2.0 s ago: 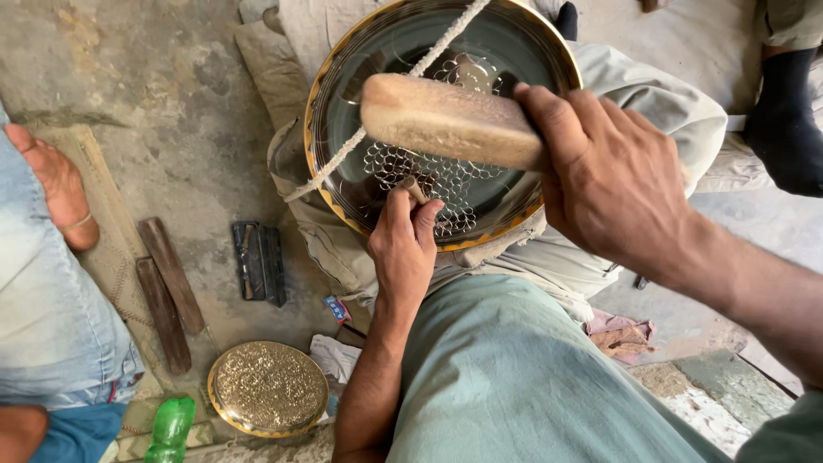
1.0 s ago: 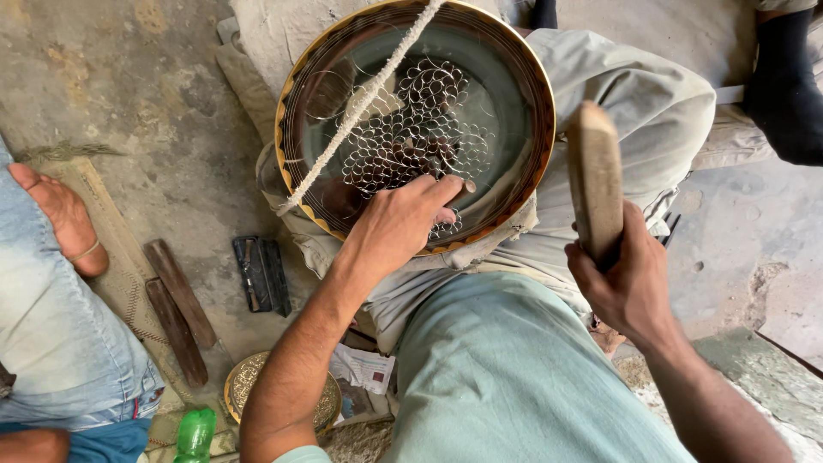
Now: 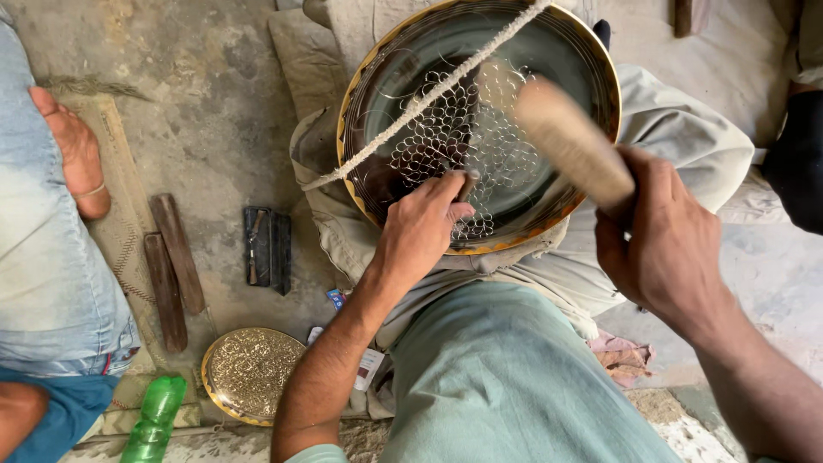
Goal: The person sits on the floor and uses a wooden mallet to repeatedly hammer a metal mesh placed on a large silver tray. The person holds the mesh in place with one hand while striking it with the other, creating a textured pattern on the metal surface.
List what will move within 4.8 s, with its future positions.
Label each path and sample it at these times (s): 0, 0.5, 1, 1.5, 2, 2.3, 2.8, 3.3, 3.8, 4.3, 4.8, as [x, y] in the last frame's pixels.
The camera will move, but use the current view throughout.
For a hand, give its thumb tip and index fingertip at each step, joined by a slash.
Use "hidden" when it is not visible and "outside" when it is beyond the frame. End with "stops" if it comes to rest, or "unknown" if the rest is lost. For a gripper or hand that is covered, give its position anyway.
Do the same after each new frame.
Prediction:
long wooden mallet: [589, 157] [564, 203] [700, 207] [532, 295] [532, 295] [532, 295] [532, 295] [532, 295] [532, 295] [534, 289] [709, 220]
small engraving chisel: [465, 186] [411, 223] [338, 299] hidden hidden hidden hidden hidden hidden [358, 239] [451, 201]
gold-rimmed silver tray: [478, 125] [478, 125] [478, 125] [480, 139] [474, 217] [538, 157] [484, 140] [494, 130] stops
white rope: [431, 96] [431, 96] [431, 96] [431, 96] [431, 96] [431, 96] [373, 57] [466, 88] [451, 109] stops
left hand: [468, 206]/[462, 180] [423, 215]/[415, 209] [322, 277]/[319, 280] [395, 199]/[381, 194] [371, 226]/[370, 222] [342, 193]/[302, 149] [302, 40]/[281, 39] [329, 154]/[315, 143] [326, 245]/[319, 230] [383, 238]/[375, 227] [478, 213]/[457, 191]
right hand: [610, 201]/[624, 151] [611, 223]/[594, 157] [651, 218]/[680, 216] [588, 157]/[575, 171] [640, 250]/[656, 245] [734, 145]/[700, 155] [614, 85]/[618, 102] [620, 115]/[621, 115] [638, 140]/[636, 121] [525, 254]/[540, 224] [645, 280]/[703, 253]

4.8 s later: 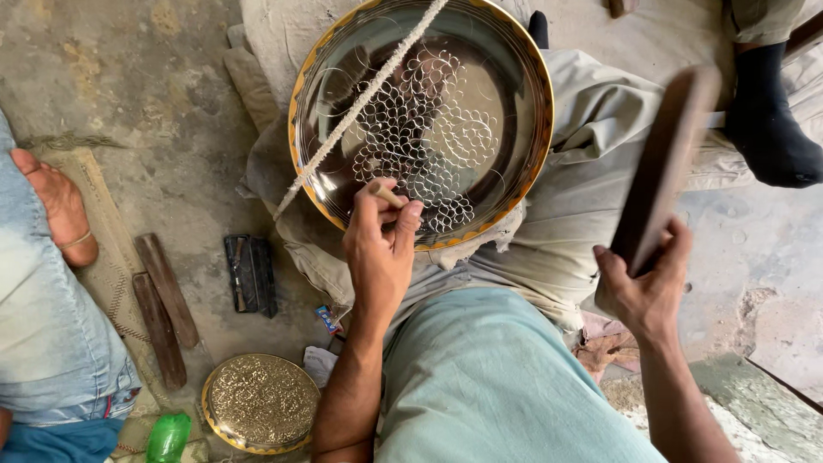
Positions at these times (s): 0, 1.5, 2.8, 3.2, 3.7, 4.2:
long wooden mallet: [657, 183] [600, 167] [569, 165] [585, 155] [568, 130] [528, 117]
small engraving chisel: [390, 197] [438, 185] [459, 179] [439, 184] [420, 185] [411, 197]
left hand: [417, 205]/[396, 187] [451, 194]/[438, 174] [444, 192]/[460, 168] [446, 197]/[436, 167] [436, 194]/[417, 182] [429, 196]/[410, 196]
right hand: [604, 251]/[658, 217] [602, 163]/[573, 132] [593, 200]/[597, 155] [596, 154]/[579, 135] [570, 128]/[536, 99] [519, 110]/[492, 90]

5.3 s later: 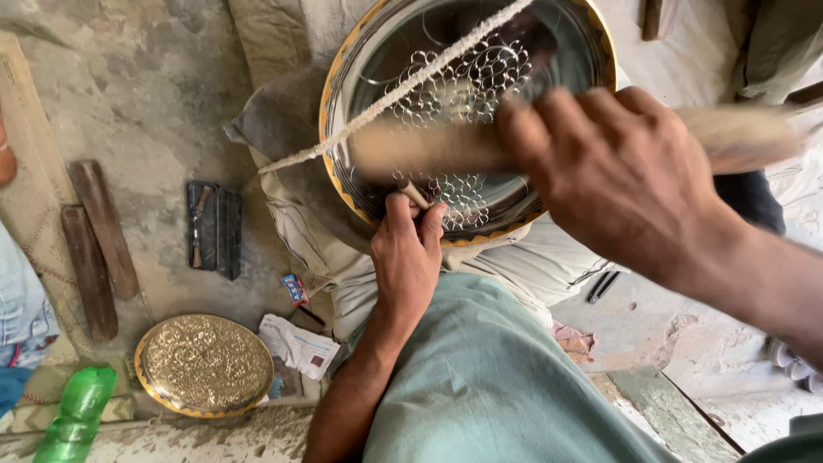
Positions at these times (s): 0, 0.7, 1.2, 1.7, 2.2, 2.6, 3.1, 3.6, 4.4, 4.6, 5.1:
long wooden mallet: [566, 144] [649, 180] [615, 241] [588, 195] [573, 156] [610, 154] [607, 190] [550, 133] [562, 178] [528, 177] [632, 175]
small engraving chisel: [417, 197] [473, 192] [503, 221] [464, 183] [421, 182] [454, 176] [474, 181] [421, 178] [404, 236] [403, 235] [426, 190]
left hand: [443, 202]/[420, 208] [474, 210]/[479, 175] [476, 213]/[504, 207] [464, 200]/[465, 180] [444, 197]/[420, 189] [463, 195]/[457, 158] [459, 191]/[473, 174] [444, 196]/[418, 185] [422, 217]/[405, 221] [426, 217]/[406, 220] [445, 194]/[422, 188]
right hand: [540, 150]/[522, 95] [617, 233]/[658, 185] [576, 275]/[611, 250] [610, 214]/[605, 169] [586, 157]/[563, 110] [617, 203]/[636, 136] [624, 206]/[626, 157] [567, 131]/[541, 88] [504, 173]/[481, 128] [494, 174]/[476, 127] [603, 171]/[576, 132]

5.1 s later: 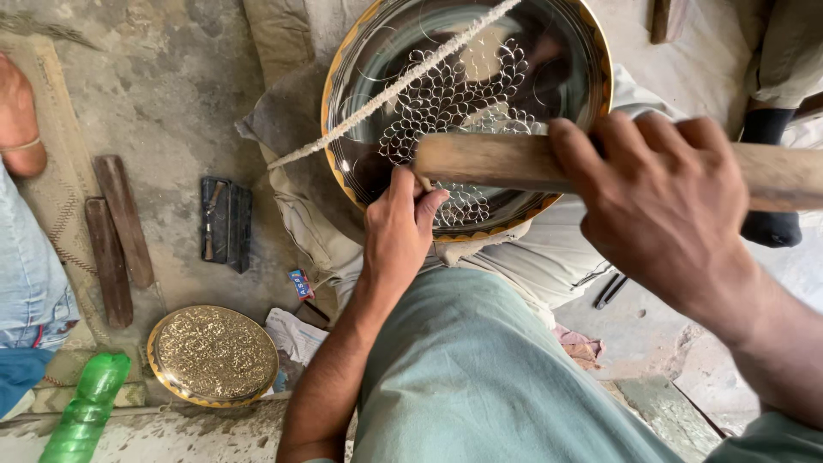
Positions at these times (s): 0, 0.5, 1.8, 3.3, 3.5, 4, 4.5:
long wooden mallet: [624, 167] [615, 196] [596, 134] [614, 165] [626, 177] [569, 137] [535, 122]
small engraving chisel: [424, 184] [472, 175] [410, 214] [469, 177] [452, 171] [437, 175] [429, 182]
left hand: [443, 188]/[420, 181] [467, 195]/[476, 159] [428, 192]/[408, 189] [460, 183]/[472, 165] [459, 182]/[454, 163] [455, 187]/[437, 180] [452, 189]/[432, 187]
right hand: [595, 164]/[568, 124] [621, 237]/[640, 187] [523, 154]/[487, 106] [613, 202]/[625, 149] [622, 190]/[607, 146] [577, 169]/[580, 99] [556, 173]/[559, 88]

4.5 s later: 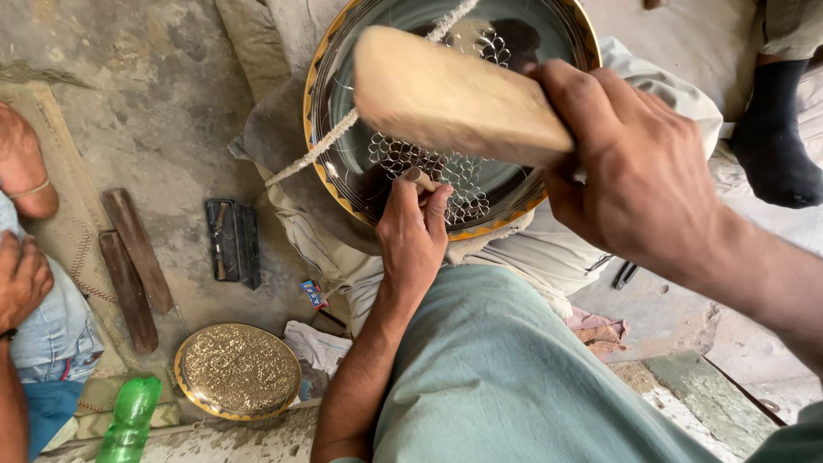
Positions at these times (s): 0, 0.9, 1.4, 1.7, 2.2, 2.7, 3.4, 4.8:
long wooden mallet: [514, 118] [640, 124] [682, 217] [598, 227] [557, 290] [557, 290] [557, 290] [645, 228]
small engraving chisel: [426, 183] [452, 168] [497, 181] [490, 180] [287, 229] [294, 189] [298, 252] [412, 169]
white rope: [341, 126] [341, 126] [341, 126] [341, 126] [341, 126] [390, 70] stops
left hand: [450, 187]/[430, 187] [468, 182]/[455, 160] [473, 186]/[497, 171] [466, 180]/[491, 170] [307, 219]/[281, 200] [316, 173]/[302, 159] [320, 251]/[303, 233] [436, 182]/[410, 148]
right hand: [554, 161]/[547, 72] [622, 152]/[620, 95] [590, 237]/[635, 218] [580, 247]/[596, 211] [582, 213]/[601, 185] [597, 111]/[597, 93] [560, 200]/[598, 163] [593, 214]/[648, 190]

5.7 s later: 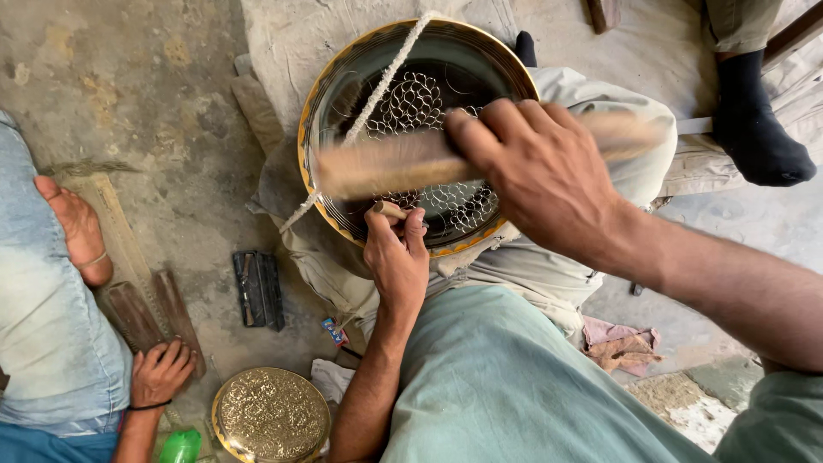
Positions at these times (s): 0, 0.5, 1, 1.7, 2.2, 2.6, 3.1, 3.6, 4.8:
long wooden mallet: [489, 154] [485, 126] [572, 176] [568, 269] [593, 235] [549, 201] [541, 156] [469, 164] [572, 161]
small engraving chisel: [397, 213] [406, 203] [443, 199] [483, 241] [462, 204] [465, 207] [416, 200] hidden [433, 205]
left hand: [421, 209]/[403, 215] [432, 208]/[409, 211] [457, 218]/[447, 200] [463, 235]/[484, 236] [456, 222]/[466, 188] [453, 222]/[468, 194] [434, 209]/[412, 194] [413, 227]/[408, 224] [451, 212]/[436, 198]
right hand: [487, 153]/[458, 109] [518, 144]/[482, 87] [577, 186]/[547, 152] [556, 283]/[585, 252] [593, 263]/[617, 228] [572, 242]/[578, 192] [548, 166]/[510, 132] [485, 182]/[437, 155] [576, 174]/[539, 145]

